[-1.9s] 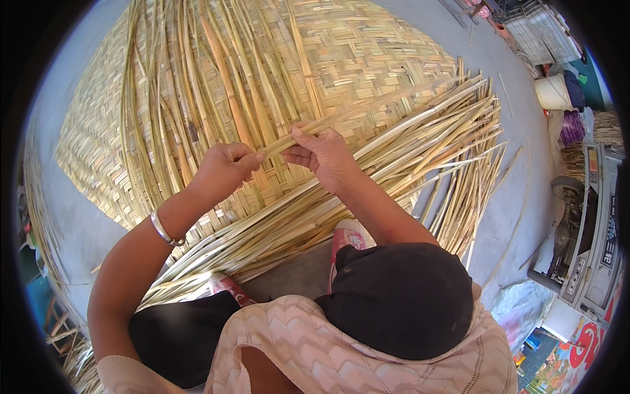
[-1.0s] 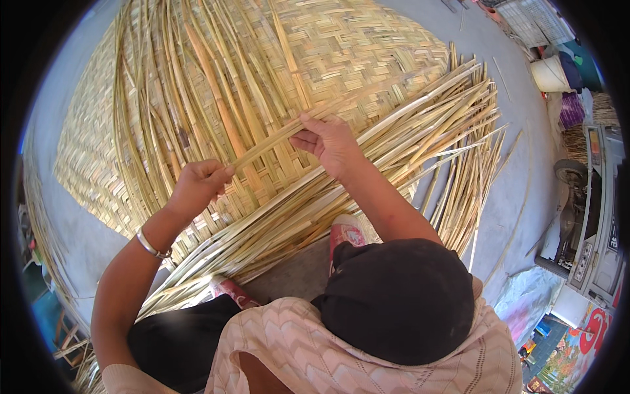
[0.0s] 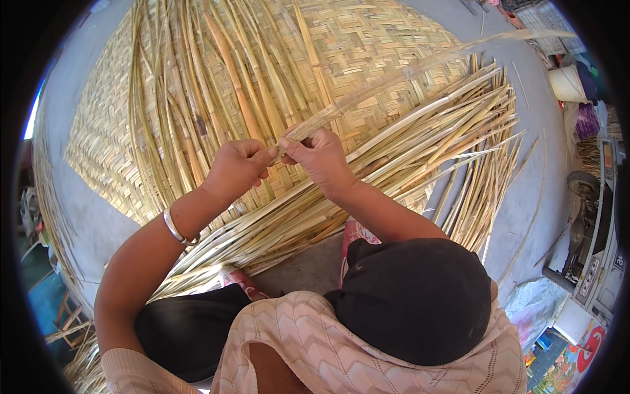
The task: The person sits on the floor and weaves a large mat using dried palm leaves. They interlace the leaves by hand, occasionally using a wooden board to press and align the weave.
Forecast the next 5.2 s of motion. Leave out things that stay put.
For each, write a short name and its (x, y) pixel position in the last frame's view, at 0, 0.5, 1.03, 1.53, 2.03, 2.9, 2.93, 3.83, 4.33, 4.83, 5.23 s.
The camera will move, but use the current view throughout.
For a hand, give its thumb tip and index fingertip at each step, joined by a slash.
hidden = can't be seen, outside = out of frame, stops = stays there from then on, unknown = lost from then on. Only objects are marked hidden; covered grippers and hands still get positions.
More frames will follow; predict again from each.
long dried palm leaf strip: (305, 128) (319, 125) (324, 127) (320, 126) (305, 127) (254, 161) (254, 160) (262, 152) (259, 151) (267, 149) (280, 113)
left hand: (276, 148)/(267, 168) (270, 160)/(263, 176) (258, 174)/(250, 185) (228, 180)/(224, 184) (201, 182)/(199, 180) (248, 98)/(245, 102) (251, 99)/(248, 103) (264, 89)/(265, 89) (263, 83)/(271, 86) (260, 85)/(275, 83) (296, 85)/(301, 86)
right hand: (281, 140)/(281, 141) (313, 121)/(310, 124) (345, 103)/(342, 105) (374, 92)/(371, 95) (419, 86)/(410, 86) (376, 145)/(384, 147) (372, 134)/(377, 136) (314, 73)/(320, 80) (314, 60)/(309, 72) (295, 70)/(286, 77) (298, 57)/(283, 60)

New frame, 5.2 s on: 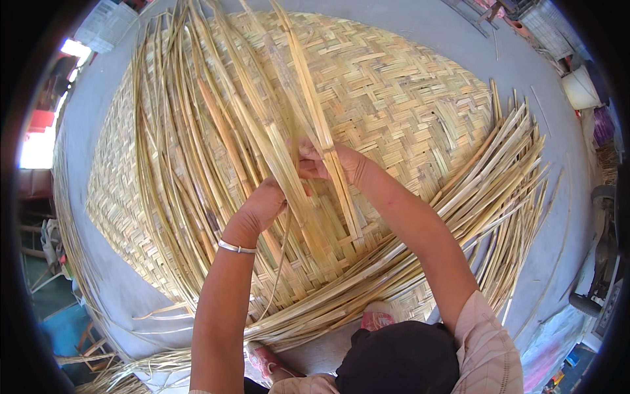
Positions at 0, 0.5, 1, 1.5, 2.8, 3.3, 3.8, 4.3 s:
long dried palm leaf strip: (289, 215) (312, 191) (322, 201) (321, 207) (324, 228) (295, 243) (243, 254) (203, 269)
left hand: (303, 183)/(310, 178) (289, 218)/(289, 224) (254, 226)/(249, 233) (257, 229)/(250, 236) (276, 248)/(262, 254) (253, 252)/(244, 244) (177, 280)/(185, 277) (143, 292)/(145, 289)
right hand: (302, 146)/(287, 145) (346, 148)/(338, 150) (391, 167)/(384, 167) (387, 189)/(387, 192) (372, 206)/(382, 202) (378, 207)/(383, 198) (402, 240)/(389, 220) (440, 240)/(434, 214)

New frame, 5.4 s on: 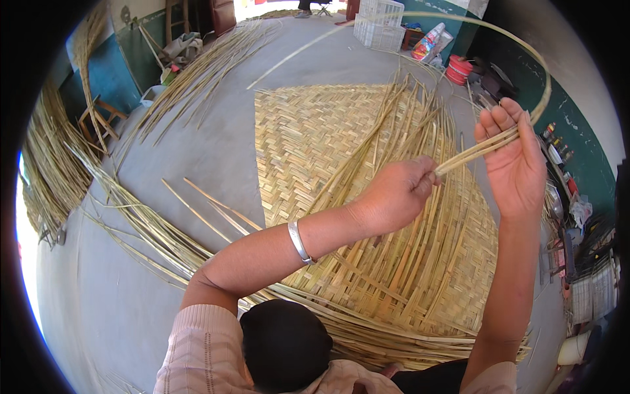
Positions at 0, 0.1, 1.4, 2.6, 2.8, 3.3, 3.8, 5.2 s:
long dried palm leaf strip: (477, 150) (483, 155) (367, 280) (403, 281) (402, 283) (399, 287) (400, 288) (382, 267)
orange palm leaf strips: (412, 258) (412, 258) (412, 258) (411, 247) (412, 245) (416, 242) (413, 241) (408, 247)
left hand: (435, 173)/(435, 178) (434, 174)/(433, 178) (278, 217)/(286, 223) (400, 266)/(396, 264) (401, 272)/(396, 269) (410, 272)/(406, 269) (409, 271)/(406, 271) (374, 243)/(373, 248)
right hand: (529, 116)/(498, 96) (537, 137)/(507, 118) (404, 296)/(405, 294) (400, 287)/(401, 293) (400, 288)/(402, 294) (398, 297)/(397, 295) stops

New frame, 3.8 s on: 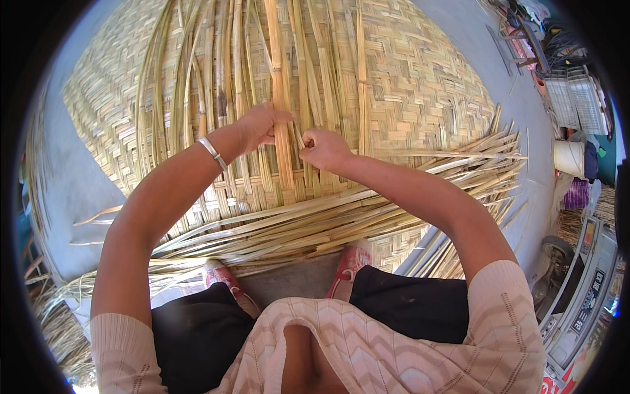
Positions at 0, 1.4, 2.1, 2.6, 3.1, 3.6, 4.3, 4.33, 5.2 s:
long dried palm leaf strip: (300, 140) (253, 133) (226, 166) (246, 140) (264, 135) (266, 137) (236, 139) (233, 140) (208, 172)
left hand: (294, 114)/(294, 114) (212, 118)/(219, 122) (185, 170)/(194, 168) (237, 140)/(243, 128) (256, 130)/(249, 132) (252, 129)/(257, 123) (222, 124)/(225, 117) (218, 130)/(221, 122) (182, 181)/(179, 178)
right hand: (303, 154)/(309, 150) (304, 153)/(308, 149) (269, 163)/(271, 157) (258, 156)/(265, 154) (264, 153)/(270, 153) (265, 152)/(269, 152) (269, 163)/(267, 158) (269, 163)/(267, 157) (232, 173)/(237, 166)

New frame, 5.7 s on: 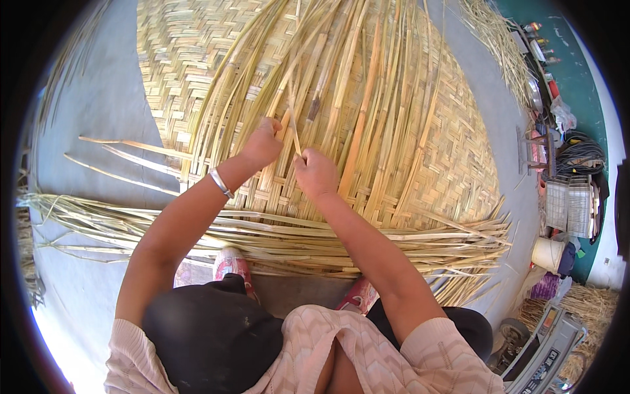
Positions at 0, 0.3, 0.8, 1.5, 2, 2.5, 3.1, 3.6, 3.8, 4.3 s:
long dried palm leaf strip: (296, 143) (303, 144) (293, 154) (251, 155) (238, 157) (241, 144) (262, 143) (262, 143) (262, 142) (225, 128)
left hand: (282, 141)/(275, 128) (294, 140)/(285, 135) (289, 116)/(295, 111) (211, 135)/(215, 135) (197, 142)/(204, 141) (232, 123)/(239, 110) (253, 130)/(249, 123) (261, 131)/(253, 121) (256, 128)/(255, 121) (203, 113)/(208, 109)
right hand: (297, 158)/(304, 164) (300, 159)/(307, 167) (293, 167)/(299, 168) (291, 169)/(299, 166) (282, 173)/(280, 167) (247, 155)/(255, 157) (257, 151)/(264, 159) (259, 151)/(265, 158) (259, 154)/(264, 155) (256, 158)/(260, 153)

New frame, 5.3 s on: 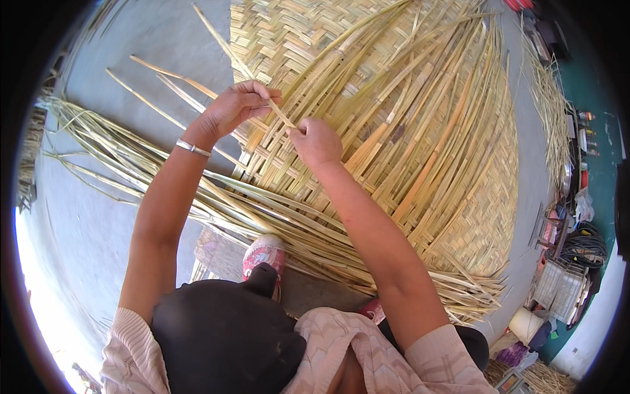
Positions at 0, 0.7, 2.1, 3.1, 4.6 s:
long dried palm leaf strip: (282, 115) (308, 110) (311, 112) (280, 110) (311, 146)
left hand: (266, 97)/(270, 94) (288, 113)/(287, 103) (293, 115)/(299, 107) (268, 97)/(273, 94) (252, 110)/(256, 100)
right hand: (293, 133)/(300, 136) (301, 123)/(310, 134) (304, 127)/(311, 127) (301, 132)/(302, 127) (444, 225)/(437, 214)

